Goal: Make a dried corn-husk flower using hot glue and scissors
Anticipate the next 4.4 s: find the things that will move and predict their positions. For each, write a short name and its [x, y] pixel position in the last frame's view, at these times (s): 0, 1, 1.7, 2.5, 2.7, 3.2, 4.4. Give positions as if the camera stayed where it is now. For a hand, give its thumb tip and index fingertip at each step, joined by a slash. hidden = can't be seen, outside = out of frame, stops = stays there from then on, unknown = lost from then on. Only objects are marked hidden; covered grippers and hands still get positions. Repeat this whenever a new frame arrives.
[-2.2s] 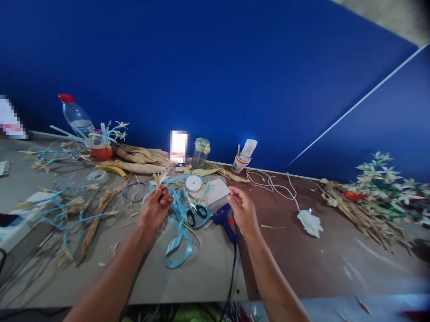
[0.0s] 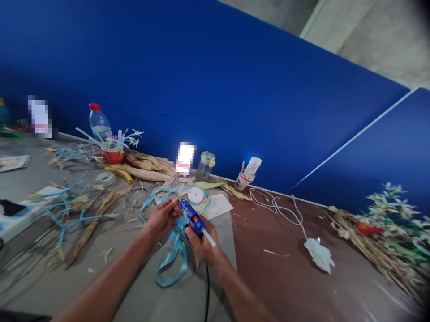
blue hot glue gun: [192, 218] [183, 227] [182, 225] [191, 222] [189, 223] stops
right hand: [188, 228]/[187, 224] [186, 236]/[188, 226] [188, 235]/[189, 226] [192, 231]/[194, 230] stops

